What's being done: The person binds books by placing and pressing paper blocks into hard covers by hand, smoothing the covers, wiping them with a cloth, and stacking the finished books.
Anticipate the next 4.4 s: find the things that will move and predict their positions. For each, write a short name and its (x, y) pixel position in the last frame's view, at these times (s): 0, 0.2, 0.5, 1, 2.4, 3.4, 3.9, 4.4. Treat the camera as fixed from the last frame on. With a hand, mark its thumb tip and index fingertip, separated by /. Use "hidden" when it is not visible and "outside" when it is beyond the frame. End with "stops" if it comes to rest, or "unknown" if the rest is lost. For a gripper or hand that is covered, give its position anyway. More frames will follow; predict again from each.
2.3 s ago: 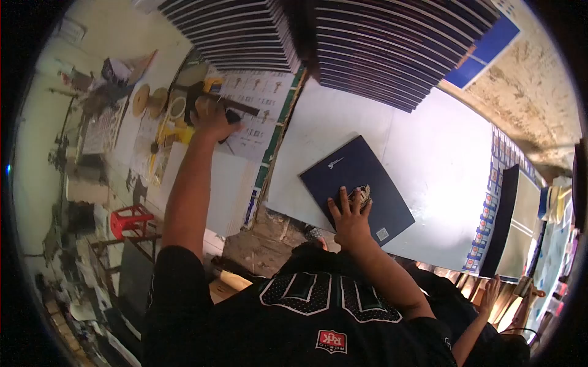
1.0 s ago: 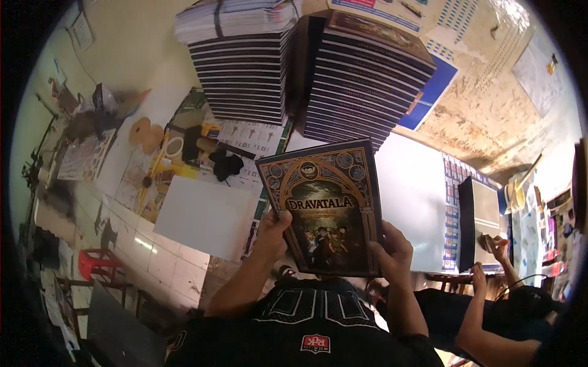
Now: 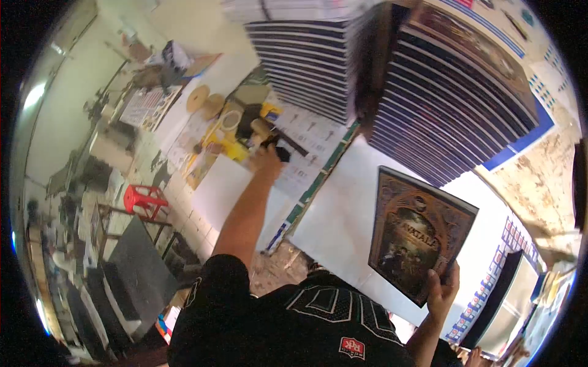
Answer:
navy illustrated hardcover book: (416, 233) (408, 230) (394, 222) (392, 228) (385, 222) (493, 63) (471, 58) (464, 32)
black cloth: (278, 151) (270, 138) (347, 153) (404, 174) (264, 165) stops
left hand: (284, 162)/(267, 143) (274, 144)/(267, 138) (351, 160)/(350, 151) (395, 187)/(404, 178) (349, 215)/(353, 220) (347, 232)/(344, 214) (349, 233)/(347, 219) (349, 238)/(348, 222)
right hand: (432, 269)/(444, 252) (429, 262)/(441, 245) (417, 256)/(427, 237) (409, 252)/(418, 230) (418, 242)/(442, 220) (526, 39)/(514, 19) (488, 92)/(463, 34) (467, 231)/(468, 215)

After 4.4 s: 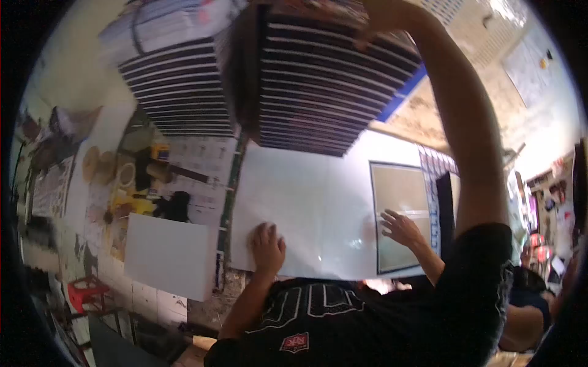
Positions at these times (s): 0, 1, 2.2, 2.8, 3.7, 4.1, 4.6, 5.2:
navy illustrated hardcover book: (331, 11) (336, 24) (336, 24) (336, 24) hidden hidden hidden hidden
black cloth: (173, 206) (178, 202) (147, 162) (171, 191) stops
navy hard cover with grey lining: (401, 216) (401, 216) (405, 213) (395, 222) (305, 196) stops
white paper block: (166, 255) (166, 255) (166, 255) (166, 255) (166, 255) (166, 255) (194, 273) (308, 242)
left hand: (282, 238)/(273, 225) (175, 203)/(165, 199) (161, 178)/(153, 172) (364, 193)/(362, 198) (188, 223)/(183, 225) (110, 325)/(106, 314) (117, 294)/(114, 284) (259, 232)/(253, 221)
right hand: (387, 180)/(381, 166) (406, 178)/(406, 173) (424, 203)/(423, 204) (424, 192)/(426, 194) (349, 182)/(350, 177) (232, 264)/(214, 250) (234, 298)/(217, 291) (352, 239)/(361, 226)

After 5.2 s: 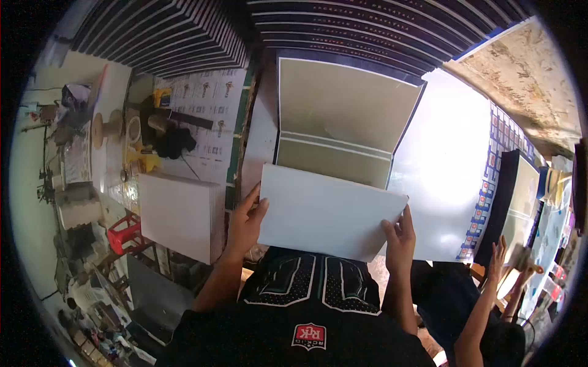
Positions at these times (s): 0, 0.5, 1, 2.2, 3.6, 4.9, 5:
white paper block: (330, 212) (333, 197) (328, 191) (329, 189) (322, 182) (330, 183) (330, 183)
left hand: (265, 200)/(261, 182) (273, 182)/(269, 177) (273, 171)/(267, 169) (276, 167)/(269, 164) (273, 165)/(263, 156) (278, 171)/(266, 155) (278, 171)/(266, 155)
right hand: (385, 222)/(402, 203) (389, 201)/(394, 193) (389, 189)/(391, 183) (390, 184)/(391, 182) (390, 189)/(395, 182) (388, 185)/(392, 181) (389, 184)/(392, 182)

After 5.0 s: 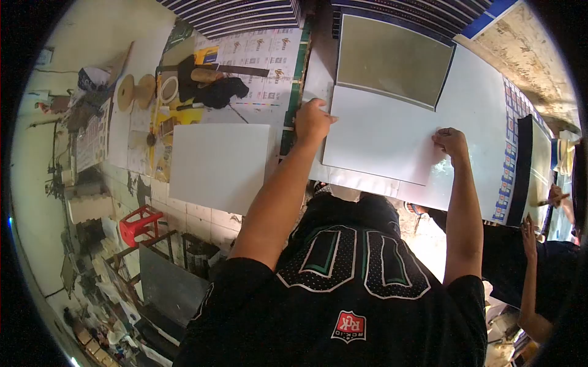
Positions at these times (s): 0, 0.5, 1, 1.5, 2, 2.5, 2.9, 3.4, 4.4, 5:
navy hard cover with grey lining: (386, 94) (386, 94) (386, 94) (386, 94) (386, 94) (386, 94) (391, 94) (426, 136) stops
white paper block: (380, 136) (381, 135) (381, 135) (385, 135) (404, 125) (390, 132) (390, 140) (390, 150) stops
left hand: (336, 117)/(323, 103) (335, 117)/(328, 103) (331, 115)/(327, 99) (332, 118)/(319, 101) (408, 134)/(399, 108) (409, 138)/(396, 111) unknown
right hand: (435, 133)/(436, 133) (436, 134)/(436, 134) (436, 135)/(436, 132) (438, 136)/(441, 134) (440, 137)/(440, 131) (440, 116)/(445, 108) (442, 72)/(442, 66) (484, 161)/(485, 154) (480, 110)/(457, 116) (480, 117)/(454, 115)

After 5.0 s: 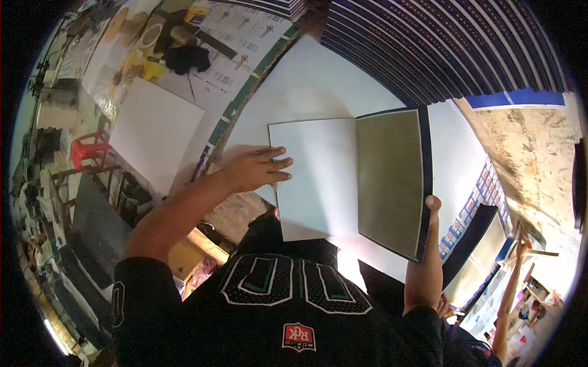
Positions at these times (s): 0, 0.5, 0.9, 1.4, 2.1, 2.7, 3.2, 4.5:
navy hard cover with grey lining: (363, 179) (362, 174) (322, 175) (304, 177) (303, 177) (305, 182) (309, 188) (364, 171)
white paper block: (315, 179) (316, 178) (296, 180) hidden hidden hidden hidden hidden
left hand: (272, 182)/(287, 173) (272, 183)/(286, 173) (270, 183)/(281, 171) (266, 176)/(264, 152) (268, 177)/(266, 152) (285, 225)/(276, 226) (287, 227)/(280, 230) (294, 121)/(299, 104)
right hand: (428, 194)/(403, 177) (426, 194)/(402, 179) (299, 205)/(323, 158) (269, 190)/(292, 157) (271, 186)/(290, 158) (279, 187)/(295, 159) (276, 191)/(290, 167) (392, 218)/(399, 206)

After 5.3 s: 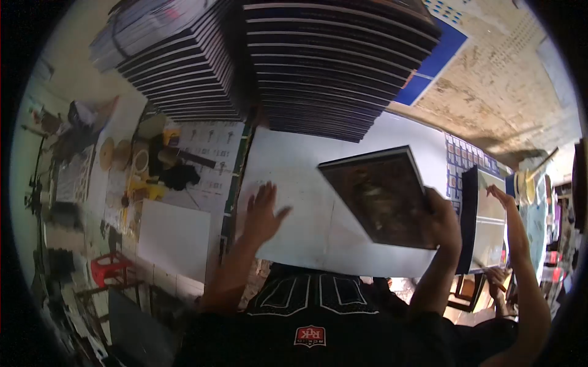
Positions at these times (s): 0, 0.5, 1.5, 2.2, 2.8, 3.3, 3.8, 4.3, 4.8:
navy hard cover with grey lining: (381, 196) (415, 143) (399, 126) (402, 130) stops
left hand: (287, 206)/(272, 182) (301, 228)/(283, 209) (300, 228)/(284, 208) (296, 232)/(284, 215) (167, 214)/(158, 200) (183, 209)/(178, 204) (182, 207)/(179, 202) (240, 203)/(236, 180) (296, 246)/(292, 222)
right hand: (416, 209)/(416, 190) (428, 126)/(426, 116) (392, 153)/(394, 131) (377, 174)/(382, 174) (324, 207)/(329, 199) (324, 210)/(331, 202) (316, 222)/(328, 211) (322, 226)/(331, 214) (324, 280)/(326, 270)

